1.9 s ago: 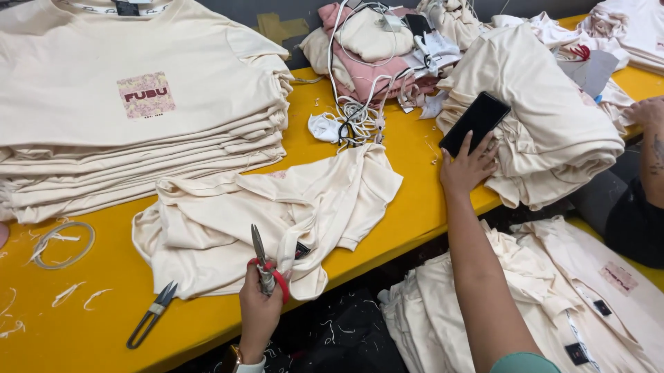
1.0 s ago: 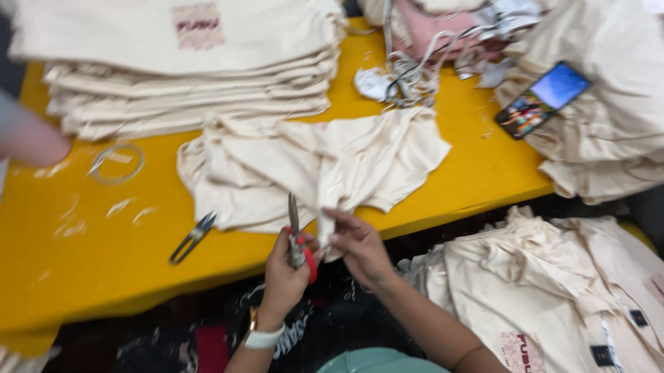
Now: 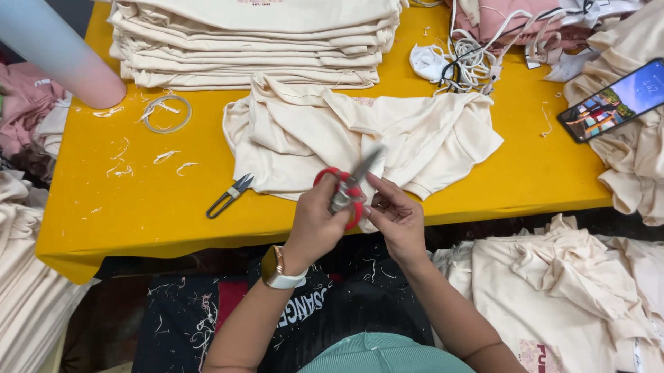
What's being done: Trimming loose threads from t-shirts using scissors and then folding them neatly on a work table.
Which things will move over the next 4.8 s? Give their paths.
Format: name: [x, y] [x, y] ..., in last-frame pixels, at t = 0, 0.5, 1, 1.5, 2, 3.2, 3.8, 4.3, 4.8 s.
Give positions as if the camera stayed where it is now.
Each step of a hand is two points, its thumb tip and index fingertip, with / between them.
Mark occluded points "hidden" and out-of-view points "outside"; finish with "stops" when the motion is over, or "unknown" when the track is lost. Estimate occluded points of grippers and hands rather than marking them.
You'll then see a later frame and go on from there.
red-handled scissors: [348, 190] [341, 190] [307, 216] [320, 201] [322, 219] [286, 252] [312, 261] [325, 236] [332, 230]
cream FUBU t-shirt: [360, 143] [356, 142] [357, 141] [356, 140] [358, 140] [350, 147] stops
left hand: [357, 203]/[350, 194] [353, 204]/[345, 194] [291, 236]/[298, 209] [346, 224]/[329, 205] [345, 232]/[332, 224] [307, 265]/[298, 255] [319, 273]/[315, 262] [323, 259]/[318, 241] [329, 252]/[327, 236]
right hand: [363, 211]/[374, 178] [361, 211]/[370, 177] [366, 205]/[375, 166] [352, 212]/[376, 163] [365, 199]/[374, 163] [342, 170]/[342, 141] [336, 206]/[332, 186] [349, 205]/[357, 173] [349, 205]/[359, 172]

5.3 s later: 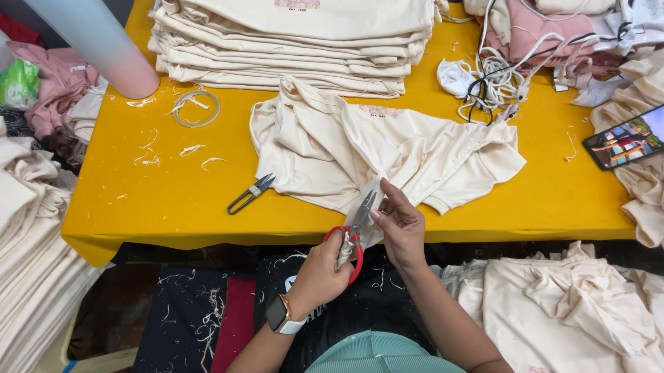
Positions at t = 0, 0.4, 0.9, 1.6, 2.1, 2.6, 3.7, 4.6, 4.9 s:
red-handled scissors: [352, 236] [352, 235] [324, 211] [323, 244] [276, 242] [302, 251] [336, 258] [349, 254] [356, 252]
cream FUBU t-shirt: [377, 152] [377, 152] [376, 157] [370, 175] [374, 155] [382, 168] [382, 162] [388, 161] [388, 161]
left hand: [347, 261]/[348, 249] [350, 258]/[354, 243] [348, 221]/[334, 213] [349, 256]/[337, 245] [307, 258]/[294, 241] [316, 267]/[310, 247] [347, 275]/[344, 252] [339, 279]/[340, 256] [344, 277]/[344, 259]
right hand: [370, 214]/[383, 182] [369, 214]/[382, 181] [406, 249]/[377, 239] [285, 112]/[235, 94] [411, 41]/[408, 27] [416, 105]/[421, 88] [360, 238]/[367, 207] [375, 234]/[392, 197] [377, 233]/[394, 196]

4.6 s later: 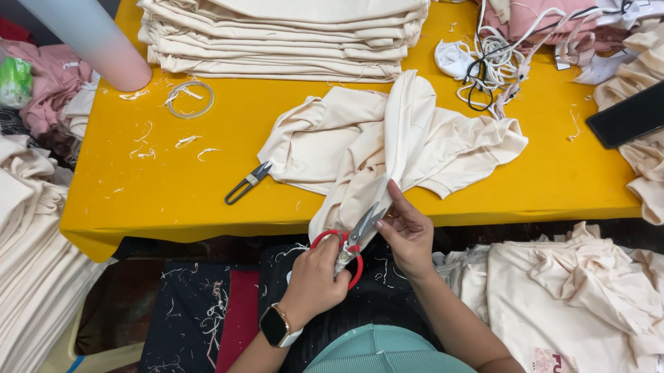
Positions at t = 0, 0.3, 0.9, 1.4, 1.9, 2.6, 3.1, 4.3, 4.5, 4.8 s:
red-handled scissors: [350, 245] [356, 242] [359, 237] [360, 238] [367, 232] [370, 229] [369, 232] [382, 225] [378, 230] [382, 224]
left hand: [340, 270]/[340, 247] [345, 267]/[345, 250] [348, 261]/[351, 242] [350, 261]/[352, 248] [360, 254]/[358, 239] [363, 252]/[361, 235] [362, 253]/[362, 243] [369, 252]/[373, 235] [366, 256]/[371, 240] [370, 251]/[373, 232]
right hand: [375, 223]/[391, 185] [378, 221]/[394, 184] [383, 217]/[397, 182] [391, 210]/[401, 187] [389, 215]/[405, 180] [393, 211]/[409, 176] [398, 205]/[410, 181] [403, 209]/[421, 179] [411, 204]/[425, 181] [404, 207]/[425, 175]

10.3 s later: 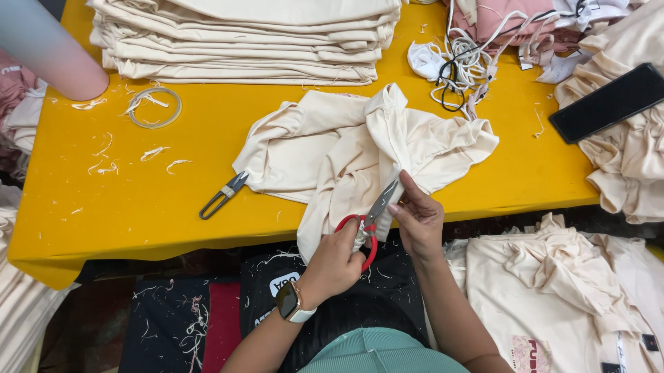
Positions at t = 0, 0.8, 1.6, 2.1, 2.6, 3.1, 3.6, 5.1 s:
red-handled scissors: [368, 225] [369, 226] [370, 220] [369, 221] [368, 217] [369, 216] [369, 221] [372, 208]
left hand: [358, 256]/[361, 240] [357, 257]/[361, 242] [358, 251]/[361, 237] [358, 251]/[362, 236] [358, 248]/[362, 233] [360, 247]/[361, 233] [359, 248]/[358, 237] [363, 241]/[362, 226]
right hand: [389, 208]/[406, 175] [396, 204]/[409, 176] [393, 200]/[411, 166] [398, 197]/[410, 170] [391, 201]/[408, 168] [390, 201]/[407, 163] [393, 199]/[410, 163] [385, 202]/[408, 161]

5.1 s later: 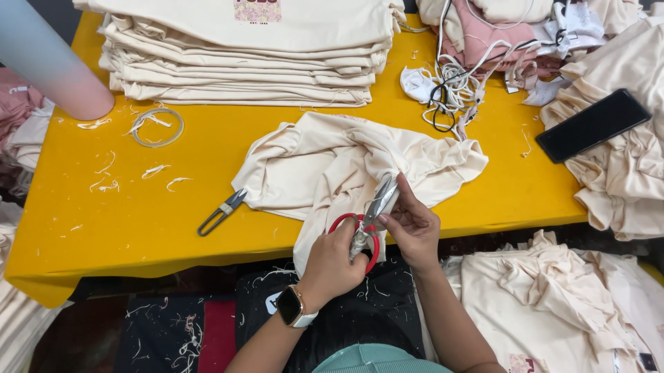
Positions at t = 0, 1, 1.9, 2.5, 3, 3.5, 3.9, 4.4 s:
red-handled scissors: [366, 225] [359, 223] [359, 226] [378, 120] outside [128, 216] [147, 230] [247, 247]
cream FUBU t-shirt: [356, 170] [355, 170] [355, 170] [364, 193] [337, 159] [345, 173] [339, 175] [364, 135]
left hand: [358, 257]/[357, 242] [351, 255]/[352, 235] [355, 255]/[361, 238] [372, 120]/[382, 115] outside [142, 205]/[131, 178] [165, 218]/[154, 191] [258, 237]/[252, 205]
right hand: [379, 219]/[401, 179] [379, 224]/[399, 184] [377, 224]/[395, 186] [403, 210]/[436, 195] [376, 254]/[361, 234] [534, 169]/[503, 145] [517, 159]/[485, 139] [447, 59]/[441, 60]

